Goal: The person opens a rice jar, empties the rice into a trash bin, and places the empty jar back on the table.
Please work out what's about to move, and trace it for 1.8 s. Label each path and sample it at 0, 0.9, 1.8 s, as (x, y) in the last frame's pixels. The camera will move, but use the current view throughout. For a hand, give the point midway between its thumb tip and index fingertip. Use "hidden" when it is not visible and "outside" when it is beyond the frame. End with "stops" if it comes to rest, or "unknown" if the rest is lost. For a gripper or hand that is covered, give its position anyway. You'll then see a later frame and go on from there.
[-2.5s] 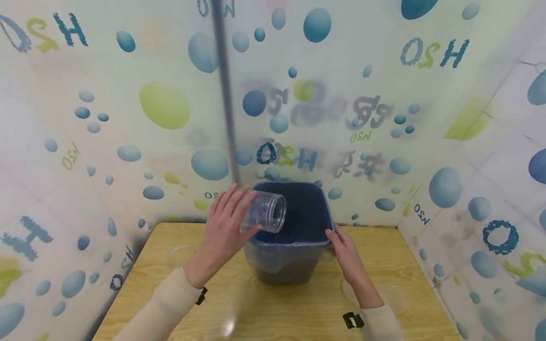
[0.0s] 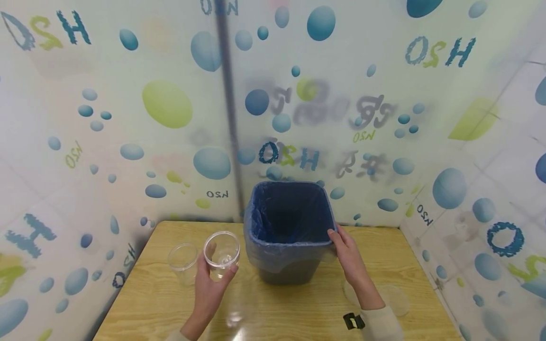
clear plastic jar: (222, 256) (226, 263) (224, 268)
left hand: (219, 256) (222, 267) (221, 273)

